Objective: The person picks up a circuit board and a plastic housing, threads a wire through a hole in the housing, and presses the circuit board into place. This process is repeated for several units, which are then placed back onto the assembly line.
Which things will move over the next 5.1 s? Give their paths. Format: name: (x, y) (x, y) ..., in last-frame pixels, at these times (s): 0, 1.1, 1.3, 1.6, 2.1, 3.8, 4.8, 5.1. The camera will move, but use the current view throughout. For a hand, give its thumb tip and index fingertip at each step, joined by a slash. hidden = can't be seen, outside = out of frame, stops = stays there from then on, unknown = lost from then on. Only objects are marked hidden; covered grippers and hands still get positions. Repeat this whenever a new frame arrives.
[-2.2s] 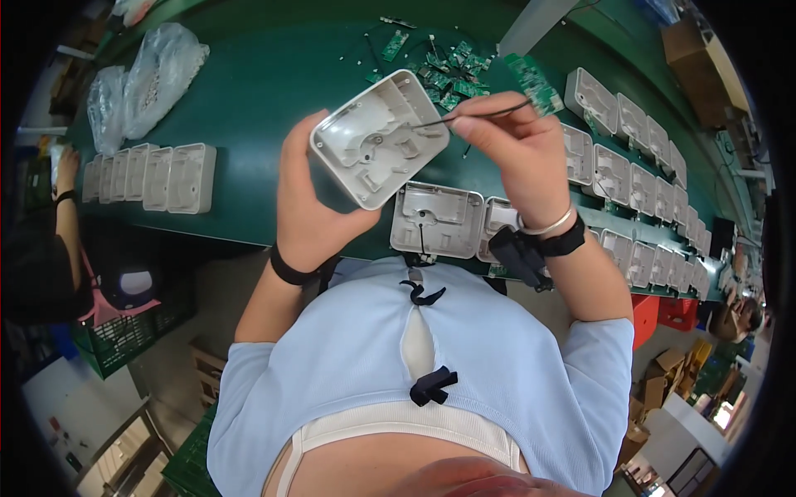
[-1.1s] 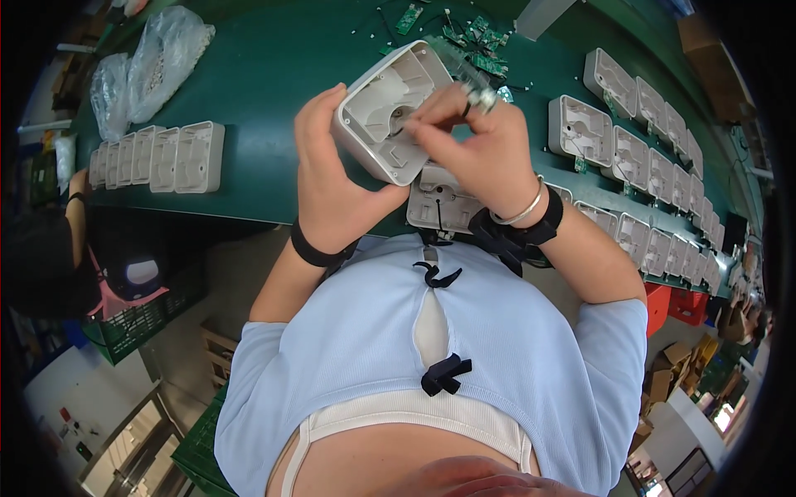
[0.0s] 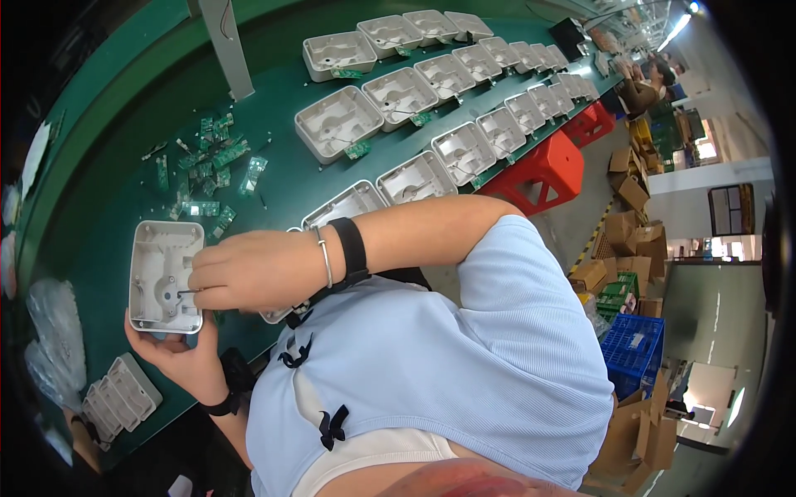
white plastic housing: (167, 276) (183, 277) (189, 272) (204, 244) (247, 122) (281, 89) stops
green circuit board with wire: hidden (210, 341) (211, 323) (218, 263) (236, 187) hidden hidden hidden
white plastic housing: (134, 384) (134, 384) (134, 384) (134, 384) (134, 384) (134, 384) (208, 267) (208, 265)
left hand: (203, 308)/(129, 305) (228, 303)/(145, 298) (230, 303)/(150, 291) (236, 286)/(158, 258) (224, 265)/(153, 232) (232, 326)/(189, 322) (239, 309)/(153, 298) (239, 309)/(157, 297)
right hand: (234, 312)/(213, 300) (241, 297)/(222, 290) (234, 292)/(220, 284) (253, 273)/(241, 266) (270, 144)/(266, 137) (240, 123)/(235, 134) (231, 280)/(217, 283) (228, 286)/(213, 292)

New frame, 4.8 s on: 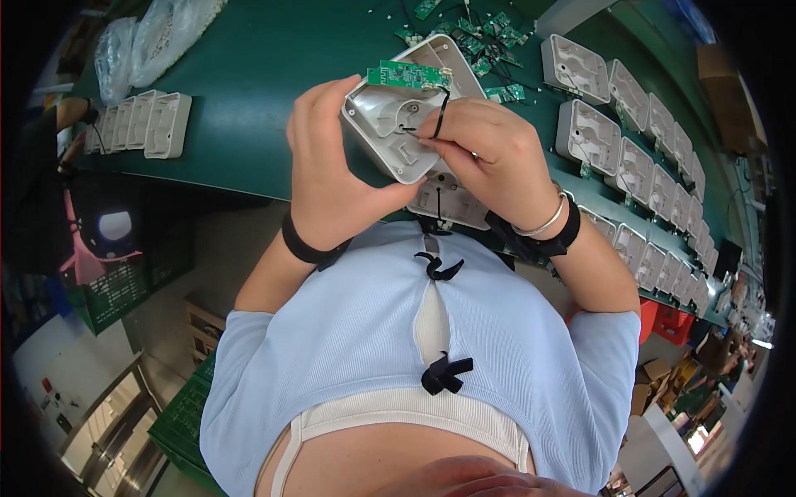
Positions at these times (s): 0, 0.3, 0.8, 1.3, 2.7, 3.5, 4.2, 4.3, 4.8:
white plastic housing: (410, 109) (412, 108) (414, 123) (400, 110) (398, 103) (462, 107) (554, 148) (572, 162) (692, 237)
green circuit board with wire: (408, 76) (402, 82) (411, 107) hidden (448, 146) (455, 176) (509, 201) (519, 207) hidden
left hand: (406, 170)/(362, 74) (406, 170)/(363, 78) (401, 182)/(372, 89) (394, 174)/(351, 82) (399, 169)/(333, 80) (425, 172)/(388, 65) (481, 194)/(475, 71) (494, 202)/(494, 79) (511, 212)/(535, 97)
right hand: (437, 145)/(429, 134) (426, 146)/(413, 135) (447, 131)/(438, 116) (442, 164)/(432, 151) (427, 173)/(426, 150) (454, 173)/(452, 151) (517, 206)/(520, 184) (528, 216)/(530, 192) (660, 261)/(661, 244)

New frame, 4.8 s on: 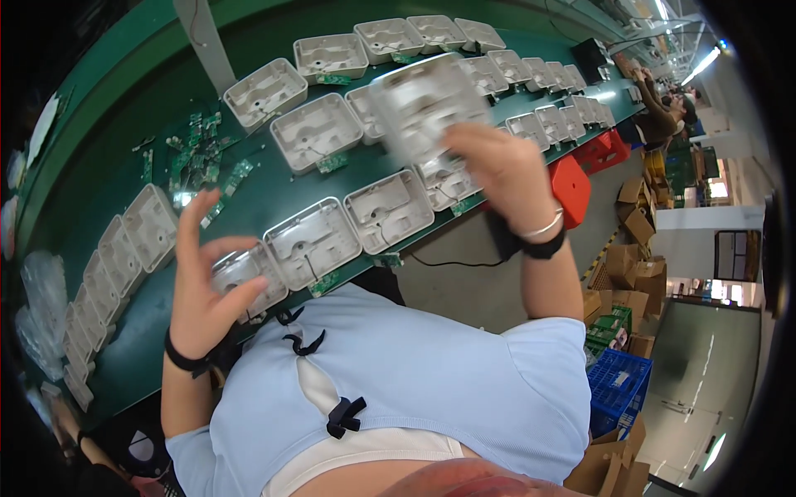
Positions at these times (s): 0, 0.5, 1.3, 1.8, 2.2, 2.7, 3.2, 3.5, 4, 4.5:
white plastic housing: (429, 109) (564, 79) (546, 65) (553, 67) stops
white plastic housing: (367, 109) (367, 109) (367, 109) (367, 109) (367, 109) (367, 109) (367, 109) (367, 109) (388, 107) (481, 73)
white plastic housing: (442, 88) (442, 88) (442, 88) (442, 88) (454, 82) (449, 91) (438, 92) (434, 90) (442, 76) (519, 61)
white plastic housing: (483, 75) (483, 75) (483, 75) (483, 75) (505, 63) (494, 68) (482, 70) stops
green circuit board with wire: (407, 133) (407, 133) (407, 133) (407, 133) (407, 133) (407, 133) (407, 133) (407, 133) (412, 133) (503, 97)
left hand: (259, 283)/(200, 192) (184, 294)/(149, 249) (203, 306)/(182, 263) (214, 310)/(195, 266) (213, 305)/(197, 262) (244, 272)/(232, 211) (273, 268)/(266, 217) (264, 276)/(256, 222) (248, 286)/(240, 231) (249, 283)/(240, 230)
right hand: (471, 151)/(450, 140) (567, 98)/(565, 94) (530, 73)/(529, 69) (466, 91)/(475, 92) (489, 87)/(492, 88) (482, 90)/(485, 92) (470, 90)/(474, 92) (444, 84)/(459, 87) (425, 104)/(435, 105) (510, 76)/(515, 76)

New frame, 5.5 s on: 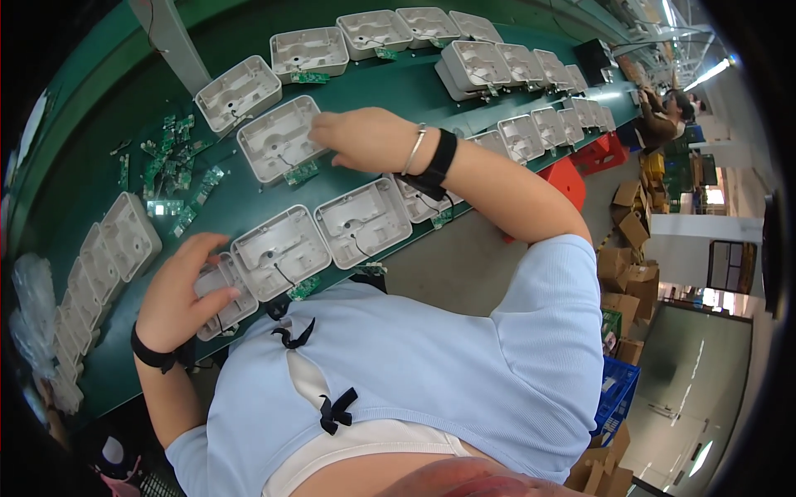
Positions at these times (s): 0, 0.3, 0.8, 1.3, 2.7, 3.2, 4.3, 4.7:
white plastic housing: (238, 93) (238, 93) (238, 93) (240, 93) (428, 76) stops
green circuit board with wire: hidden hidden hidden hidden (440, 114) (420, 134) hidden hidden
white plastic housing: (284, 138) (287, 138) (403, 91) (420, 85) (418, 100) (418, 100) (418, 100) hidden
white plastic housing: (131, 234) (131, 234) (131, 234) (131, 234) hidden hidden (125, 313) (139, 363)
green circuit board with wire: (301, 173) (303, 173) (413, 120) (437, 112) hidden hidden hidden hidden
green circuit board with wire: hidden hidden hidden hidden hidden hidden (207, 161) (176, 172)
left hand: (229, 298)/(221, 241) (224, 307)/(217, 252) (229, 296)/(221, 245) (222, 125)/(219, 118) (391, 99)/(392, 97) (256, 161)/(268, 126) (140, 338)/(135, 326) (153, 379)/(148, 369)
right hand: (334, 158)/(326, 144) (331, 154)/(334, 151) (435, 113)/(439, 109) (454, 104)/(454, 99) (500, 206)/(505, 196) (491, 208)/(493, 199) (246, 165)/(239, 151) (187, 100)/(177, 111)

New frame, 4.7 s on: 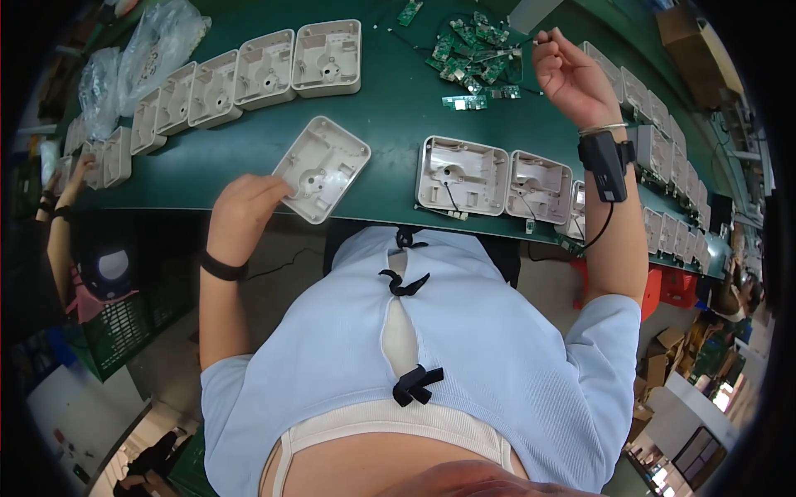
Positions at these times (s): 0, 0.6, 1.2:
green circuit board with wire: (493, 60) (488, 56) outside
left hand: (274, 204)/(285, 188) (330, 210)/(270, 154) (330, 209)/(275, 161)
right hand: (557, 33)/(545, 31) outside outside

